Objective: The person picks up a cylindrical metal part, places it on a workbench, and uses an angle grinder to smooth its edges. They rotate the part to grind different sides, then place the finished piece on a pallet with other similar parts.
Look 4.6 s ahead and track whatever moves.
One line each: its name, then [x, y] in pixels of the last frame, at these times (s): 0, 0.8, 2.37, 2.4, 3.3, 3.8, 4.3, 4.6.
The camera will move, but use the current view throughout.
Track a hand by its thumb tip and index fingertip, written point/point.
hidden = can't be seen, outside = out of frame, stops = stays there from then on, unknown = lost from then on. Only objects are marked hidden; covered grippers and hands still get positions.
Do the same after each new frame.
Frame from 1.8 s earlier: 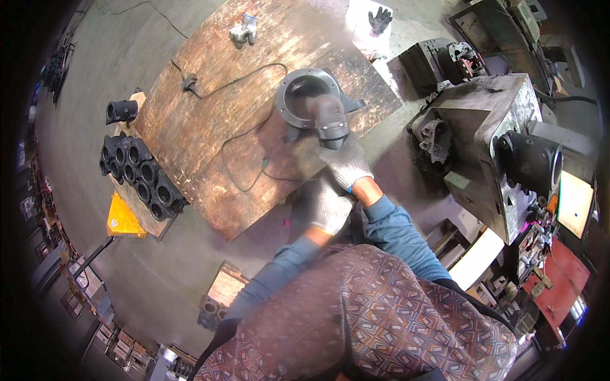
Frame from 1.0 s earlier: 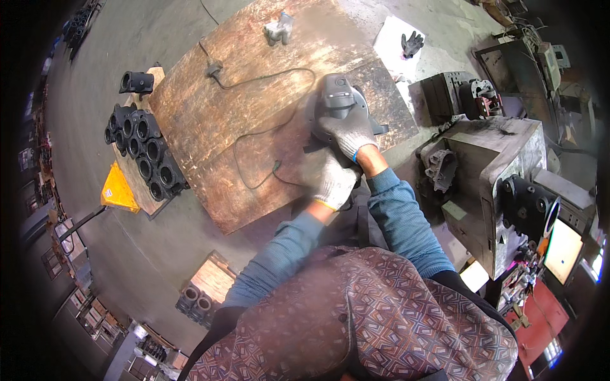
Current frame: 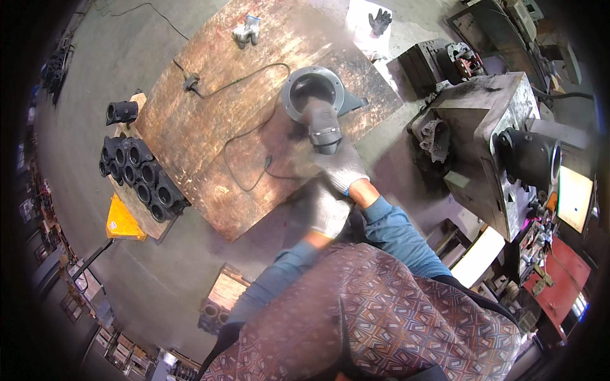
angle grinder: [325, 138] [286, 103] [202, 168] [203, 169] [206, 181] stops
left hand: [346, 193]/[336, 178] [343, 149]/[321, 137] [226, 179]/[217, 186] [225, 180]/[217, 186] [421, 155]/[414, 149] [522, 118]/[518, 114] [536, 127]/[525, 121] [533, 136]/[518, 135]
right hand: [313, 156]/[333, 146] [283, 120]/[300, 111] [375, 227]/[380, 223] [377, 227]/[381, 223] [482, 221]/[477, 215] [534, 187]/[529, 180] [545, 169]/[535, 169] [541, 160]/[536, 155]

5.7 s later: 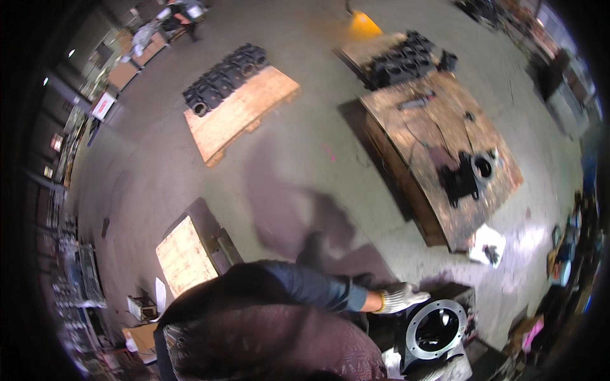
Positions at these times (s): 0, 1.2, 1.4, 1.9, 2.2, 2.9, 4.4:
black flanged cylindrical metal housing: [427, 333] [205, 106] [206, 91] [239, 52] [248, 37] [256, 44] [264, 61]
left hand: [424, 299]/[411, 302] [200, 130]/[200, 129] [199, 108]/[203, 109] [226, 68]/[231, 70] [245, 44]/[244, 49] [246, 58]/[252, 60] [253, 65]/[254, 68]
right hand: [443, 319]/[434, 305] [222, 83]/[218, 95] [224, 73]/[221, 82] [252, 39]/[249, 46] [261, 29]/[258, 36] [262, 36]/[262, 42] [275, 61]/[275, 64]

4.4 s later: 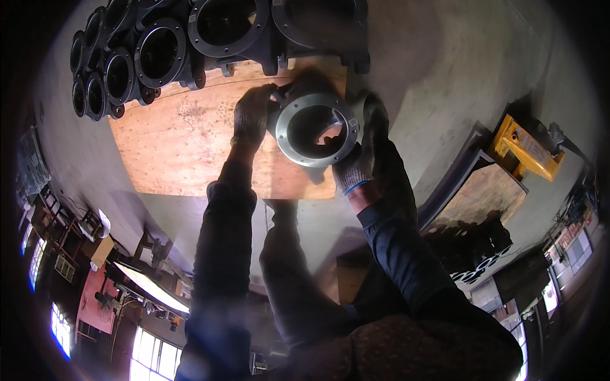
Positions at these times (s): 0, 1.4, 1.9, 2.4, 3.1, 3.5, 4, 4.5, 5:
black flanged cylindrical metal housing: [314, 125] [319, 116] [315, 108] [313, 107] [312, 103] [314, 101] [316, 91] stops
left hand: [274, 92]/[273, 87] [271, 83]/[283, 75] [267, 79]/[276, 72] [280, 86]/[278, 71] [272, 79]/[274, 69] [276, 77]/[277, 65] [249, 273]/[254, 273] [329, 319]/[332, 314] [369, 323]/[369, 318]
right hand: [349, 132]/[340, 129] [317, 145]/[320, 140] [328, 133]/[319, 122] [317, 133]/[319, 124] [318, 129]/[318, 121] [322, 124]/[319, 116] [373, 170]/[362, 173] [467, 202]/[464, 204] [368, 258]/[373, 261]

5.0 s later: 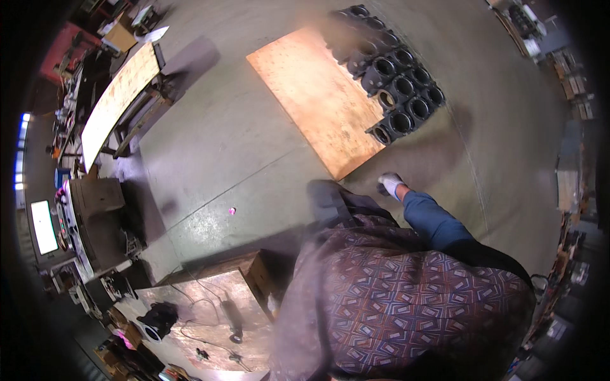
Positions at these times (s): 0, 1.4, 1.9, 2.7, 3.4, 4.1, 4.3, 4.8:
black flanged cylindrical metal housing: [157, 321] [157, 321] [157, 321] [157, 321] [164, 319] [167, 319] [158, 318] [98, 300]
left hand: [288, 289]/[285, 289] [188, 300]/[192, 295] [182, 307]/[184, 301] [175, 324]/[176, 319] [181, 319]/[184, 315] [183, 308]/[187, 311] [178, 318]/[181, 314] [114, 313]/[113, 314]
right hand: [379, 178]/[378, 183] [159, 176]/[168, 173] [113, 253]/[116, 251] [146, 317]/[149, 311] [155, 318]/[160, 317] [154, 321]/[159, 320] [145, 315]/[150, 313] [88, 281]/[92, 282]

